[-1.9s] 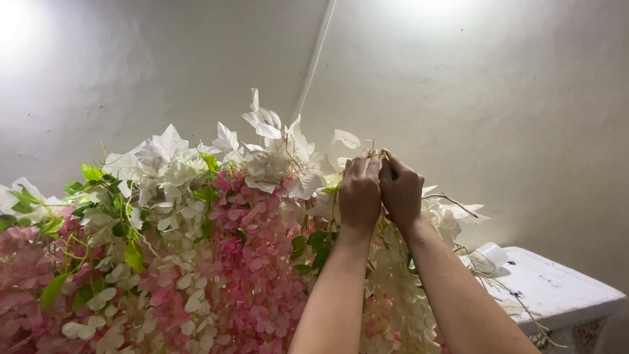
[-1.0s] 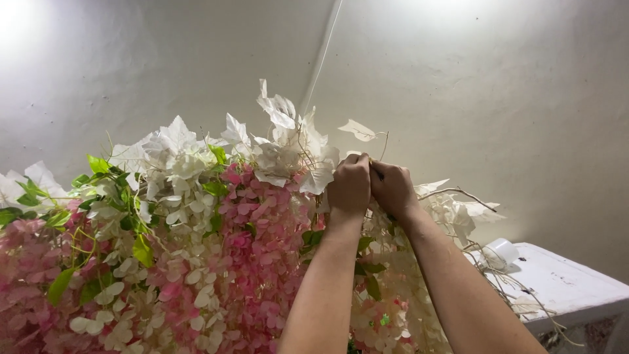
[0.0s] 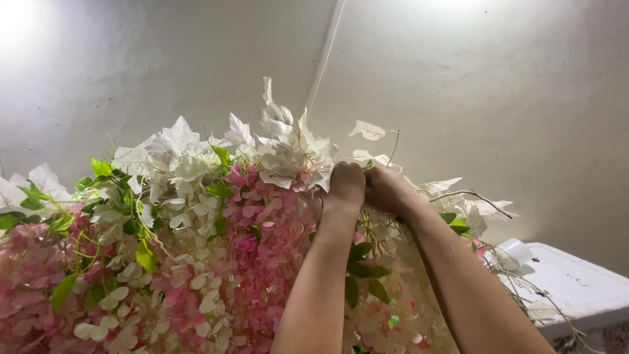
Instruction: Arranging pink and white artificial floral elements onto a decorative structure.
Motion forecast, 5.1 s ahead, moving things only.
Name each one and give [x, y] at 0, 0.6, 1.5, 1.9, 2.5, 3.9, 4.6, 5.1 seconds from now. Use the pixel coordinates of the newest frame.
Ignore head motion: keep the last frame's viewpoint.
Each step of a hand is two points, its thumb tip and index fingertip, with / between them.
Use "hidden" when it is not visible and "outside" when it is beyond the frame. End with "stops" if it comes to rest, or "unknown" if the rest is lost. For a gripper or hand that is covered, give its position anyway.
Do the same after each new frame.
white wisteria garland with green leaves: [393, 258] [410, 273] [452, 218] [479, 270] [477, 248] [467, 285] [461, 305] [460, 305]
left hand: [352, 176]/[356, 180] [358, 187]/[357, 184] [428, 213]/[422, 215] [419, 227]/[426, 216] [428, 234]/[431, 226] [441, 294]/[435, 270] [456, 342]/[450, 315] outside/[432, 351]
right hand: [357, 187]/[356, 187] [371, 233]/[388, 187] [446, 207]/[465, 193] [456, 209]/[456, 198] [459, 208]/[457, 212] [470, 290]/[467, 282] [464, 342]/[459, 338] outside

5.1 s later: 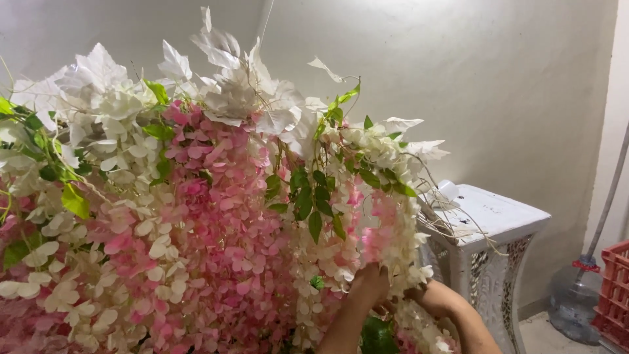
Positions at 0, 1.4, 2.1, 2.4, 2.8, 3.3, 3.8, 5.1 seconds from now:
white wisteria garland with green leaves: [401, 221] [411, 201] [411, 201] hidden hidden hidden hidden hidden
left hand: [383, 266]/[379, 267] [368, 269]/[367, 274] [234, 302]/[239, 302] [174, 337]/[193, 329] outside outside outside outside
right hand: [407, 290]/[406, 293] [369, 267]/[389, 277] [259, 303]/[269, 296] outside/[203, 350] outside outside outside outside

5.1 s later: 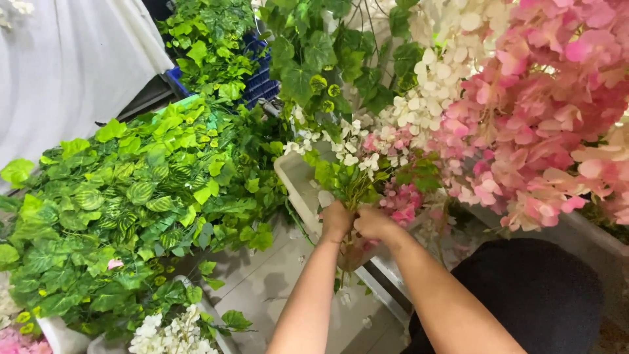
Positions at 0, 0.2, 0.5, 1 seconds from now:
left hand: [349, 210]/[345, 215] [353, 208]/[351, 214] [351, 222]/[351, 210] [354, 203]/[350, 203]
right hand: [356, 231]/[357, 230] [356, 221]/[358, 223] [364, 210]/[366, 214] [373, 191]/[372, 194]

